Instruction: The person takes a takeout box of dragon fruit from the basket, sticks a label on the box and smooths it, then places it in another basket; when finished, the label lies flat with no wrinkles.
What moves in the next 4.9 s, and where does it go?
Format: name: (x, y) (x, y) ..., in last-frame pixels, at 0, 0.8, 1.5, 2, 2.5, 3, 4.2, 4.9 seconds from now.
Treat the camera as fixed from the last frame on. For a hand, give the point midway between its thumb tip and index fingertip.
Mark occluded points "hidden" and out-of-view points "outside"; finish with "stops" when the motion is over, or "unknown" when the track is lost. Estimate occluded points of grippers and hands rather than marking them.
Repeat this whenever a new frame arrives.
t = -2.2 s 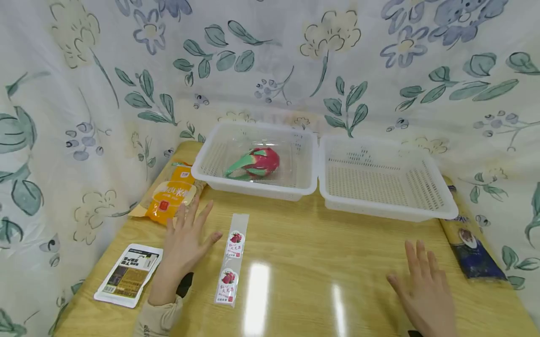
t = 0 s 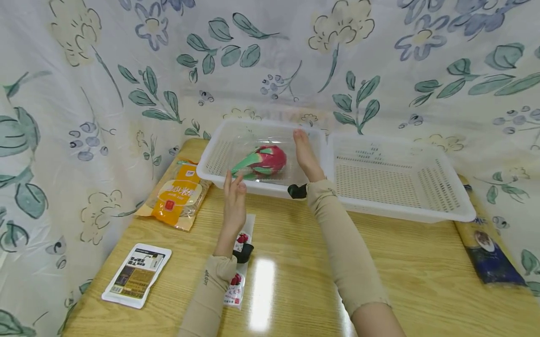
clear plastic box of dragon fruit: (267, 159) (265, 158) (266, 158) (266, 158) (275, 143) (296, 139) (324, 247) (320, 257)
left hand: (237, 177) (237, 177) (236, 174) (233, 173) (230, 159) (249, 152) (279, 233) (280, 241)
right hand: (292, 130) (286, 146) (286, 154) (288, 153) (299, 138) (328, 132) (370, 244) (363, 252)

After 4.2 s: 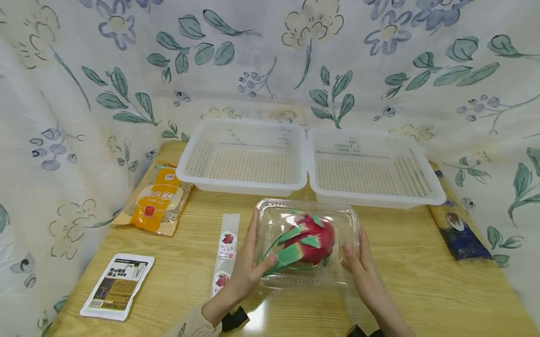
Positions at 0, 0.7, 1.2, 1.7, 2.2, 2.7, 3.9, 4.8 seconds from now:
clear plastic box of dragon fruit: (306, 241) (303, 250) stops
dragon fruit label sticker: (227, 245) (227, 245) (227, 245) (227, 245) (222, 248) (223, 245) (270, 255) (273, 275)
white label backing strip: (224, 260) (224, 260) (224, 260) (224, 260) (221, 263) (220, 261) (268, 270) (269, 272)
left hand: (261, 231) (263, 238) (260, 235) (217, 233) (213, 248) (216, 249) (266, 257) (275, 268)
right hand: (349, 234) (343, 242) (340, 242) (341, 246) (342, 246) (342, 245) (281, 248) (275, 263)

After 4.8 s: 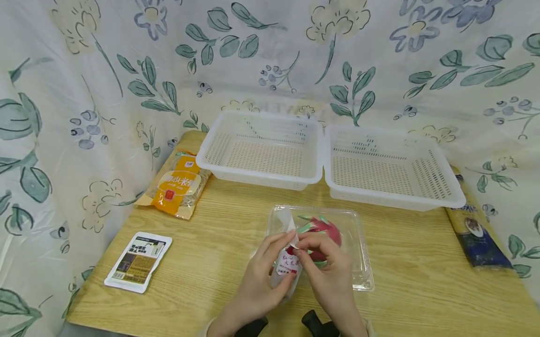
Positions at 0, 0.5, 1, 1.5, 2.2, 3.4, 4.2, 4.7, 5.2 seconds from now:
dragon fruit label sticker: (289, 259) (282, 255) (305, 249) (322, 241) (317, 233) (318, 222) (318, 225) (319, 227) (320, 230)
white label backing strip: (284, 256) (266, 252) (238, 241) (239, 239) (238, 234) (248, 232) stops
left hand: (289, 254) (263, 239) (233, 225) (237, 224) (235, 224) (313, 255) (318, 253) (308, 236) (294, 230)
right hand: (290, 249) (283, 260) (311, 244) (327, 234) (317, 224) (312, 211) (308, 231) (325, 225) (347, 233)

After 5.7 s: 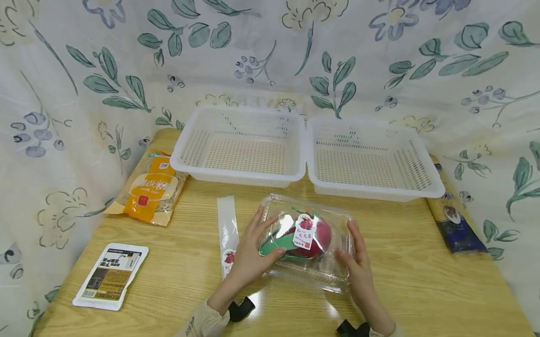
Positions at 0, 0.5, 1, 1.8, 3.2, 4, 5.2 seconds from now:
clear plastic box of dragon fruit: (304, 239) (311, 237) (341, 214) (381, 173) (359, 158) (358, 161) (359, 164)
dragon fruit label sticker: (304, 231) (311, 230) (341, 204) (385, 160) (360, 145) (361, 150) (364, 153)
left hand: (277, 232) (286, 235) (312, 212) (329, 164) (320, 175) (321, 177) (324, 181)
right hand: (338, 233) (347, 230) (383, 208) (426, 162) (388, 141) (383, 150) (366, 153)

